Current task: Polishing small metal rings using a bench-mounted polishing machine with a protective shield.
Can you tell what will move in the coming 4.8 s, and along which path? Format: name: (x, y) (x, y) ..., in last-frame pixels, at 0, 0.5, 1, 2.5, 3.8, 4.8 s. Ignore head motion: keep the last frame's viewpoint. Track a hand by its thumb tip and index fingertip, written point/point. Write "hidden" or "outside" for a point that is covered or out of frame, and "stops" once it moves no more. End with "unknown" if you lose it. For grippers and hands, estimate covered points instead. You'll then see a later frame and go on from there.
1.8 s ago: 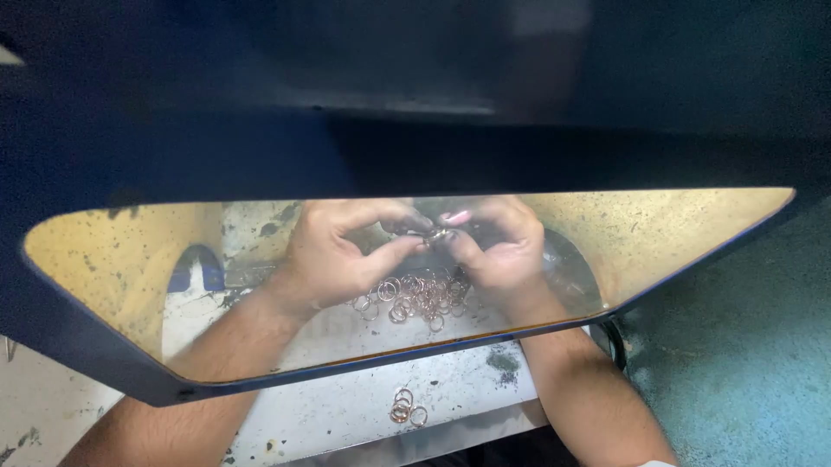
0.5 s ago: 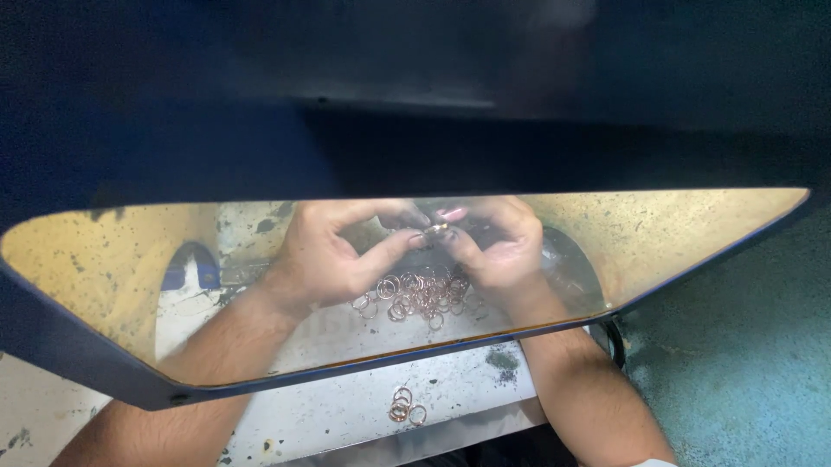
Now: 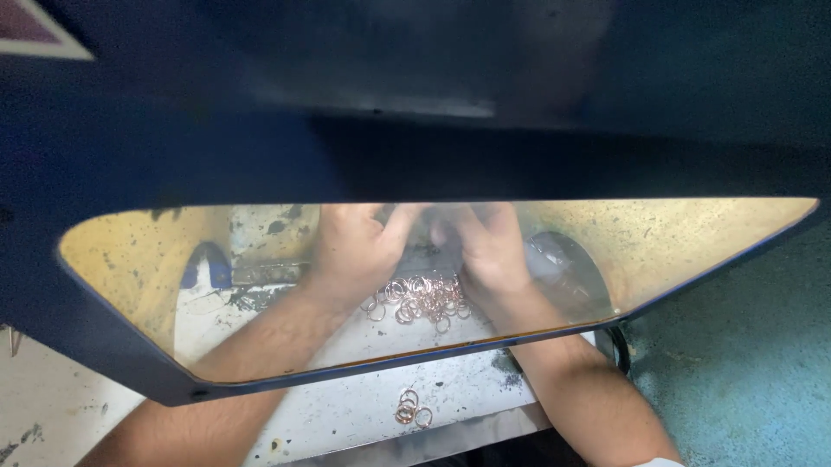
small shiny metal ring: hidden hidden hidden (452, 237) (441, 225) (455, 201)
left hand: (428, 207)/(436, 200) (424, 205)/(431, 202) (416, 203)/(422, 194) (448, 238)/(450, 240) (441, 226)/(441, 211) (442, 216)/(445, 218)
right hand: (438, 203)/(429, 213) (441, 202)/(432, 231) (435, 199)/(422, 218) (458, 231)/(457, 226) (444, 228)/(446, 222) (450, 201)/(462, 199)

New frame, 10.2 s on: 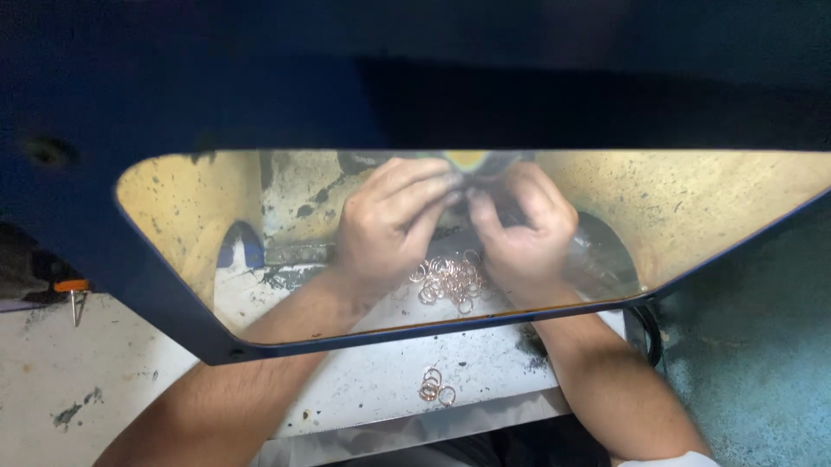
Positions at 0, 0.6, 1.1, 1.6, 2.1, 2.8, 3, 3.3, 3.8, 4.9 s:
small shiny metal ring: (466, 180) (470, 183) (478, 183) (477, 182) (468, 181) (471, 183) (477, 186) (470, 180) (468, 184) (462, 202)
left hand: (460, 188)/(466, 184) (464, 191)/(466, 190) (470, 194)/(470, 192) (466, 194)/(466, 192) (459, 189)/(460, 187) (461, 190)/(463, 185) (463, 196)/(466, 195) (457, 188)/(461, 187) (462, 192)/(461, 191) (466, 221)/(449, 188)
right hand: (476, 181)/(481, 183) (481, 179)/(486, 179) (476, 183)/(485, 183) (472, 187)/(483, 181) (474, 174)/(480, 174) (477, 177)/(484, 179) (473, 188)/(481, 183) (472, 182)/(481, 182) (463, 181)/(477, 185) (461, 200)/(452, 197)

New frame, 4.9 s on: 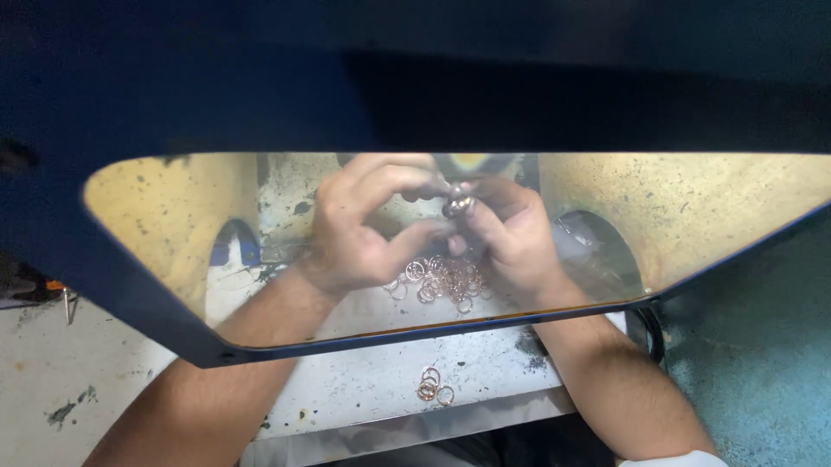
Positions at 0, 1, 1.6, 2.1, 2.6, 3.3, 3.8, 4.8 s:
small shiny metal ring: (426, 392) (426, 392) (421, 388) (444, 304) (471, 202) (465, 204) (460, 213) (474, 226)
left hand: (465, 222)/(447, 188) (402, 157)/(418, 165) (409, 155)/(420, 164) (415, 157)/(420, 168) (462, 206)/(457, 198) (452, 201)/(454, 206) (455, 208)/(453, 225) (460, 232)/(467, 232)
right hand: (460, 200)/(451, 197) (413, 260)/(419, 254) (421, 384)/(434, 374) (430, 333)/(421, 326) (466, 195)/(477, 175) (469, 207)/(466, 199) (460, 223)/(466, 194) (455, 242)/(477, 213)

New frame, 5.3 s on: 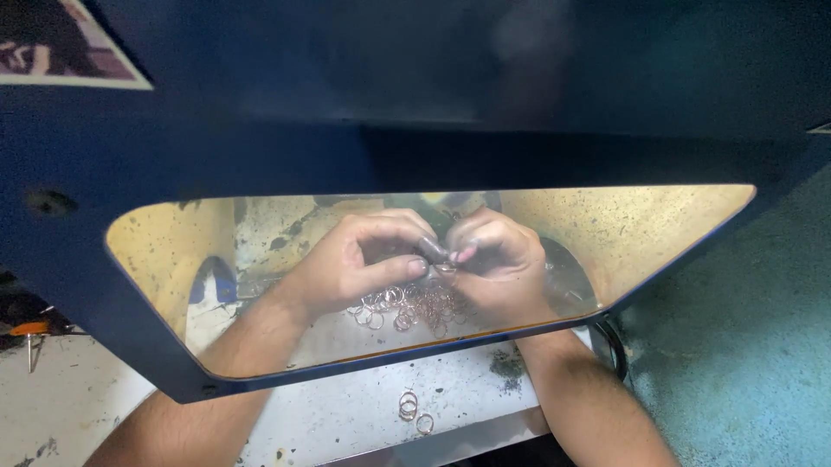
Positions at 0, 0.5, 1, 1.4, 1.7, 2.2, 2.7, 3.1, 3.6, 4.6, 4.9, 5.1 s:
small shiny metal ring: (445, 266) (437, 252) (442, 252) (436, 241) (433, 246) (433, 247) (432, 224) (435, 225) (438, 226) (435, 216) (419, 201) (433, 230)
left hand: (429, 262)/(441, 259) (425, 252)/(429, 251) (434, 256)/(429, 241) (433, 251)/(426, 241) (426, 253)/(423, 243) (425, 254)/(423, 243) (426, 228)/(428, 220) (418, 205)/(426, 199) (446, 228)/(454, 215) (432, 225)/(428, 212) (430, 212)/(430, 201) (435, 231)/(437, 228)
right hand: (429, 271)/(454, 259) (433, 256)/(434, 246) (436, 244)/(428, 232) (433, 238)/(422, 218) (433, 249)/(437, 233) (434, 250)/(441, 239) (427, 227)/(431, 219) (431, 207)/(433, 222) (433, 230)/(441, 225) (439, 226)/(440, 230) (432, 211)/(442, 233) (436, 233)/(441, 231)

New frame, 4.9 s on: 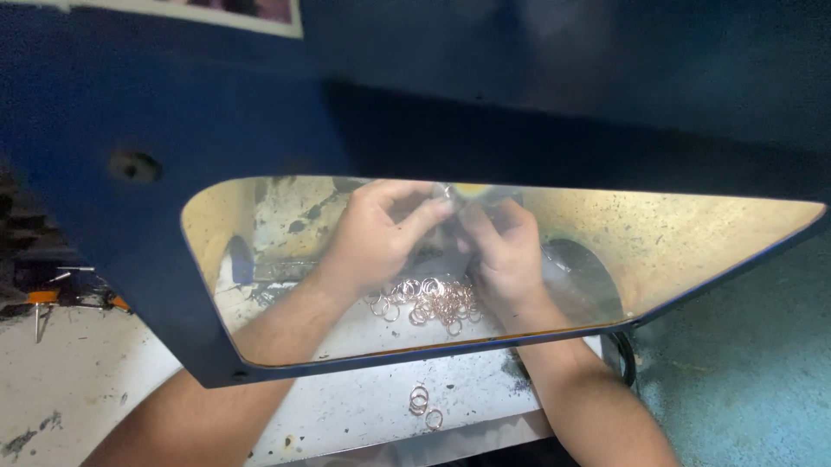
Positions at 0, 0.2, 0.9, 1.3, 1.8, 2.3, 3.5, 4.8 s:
small shiny metal ring: (449, 193) (464, 225) (462, 227) (457, 219) (457, 225) (464, 223) (461, 208) (474, 233)
left hand: (464, 206)/(462, 194) (470, 226)/(471, 224) (464, 235)/(468, 238) (465, 233)/(459, 205) (452, 233)/(457, 213) (464, 231)/(463, 210) (456, 197)/(463, 193) (471, 245)/(472, 235)
right hand: (460, 205)/(468, 229) (465, 227)/(469, 226) (462, 234)/(468, 227) (445, 225)/(459, 221) (454, 229)/(463, 221) (455, 237)/(457, 230) (454, 210)/(463, 210) (474, 244)/(474, 243)

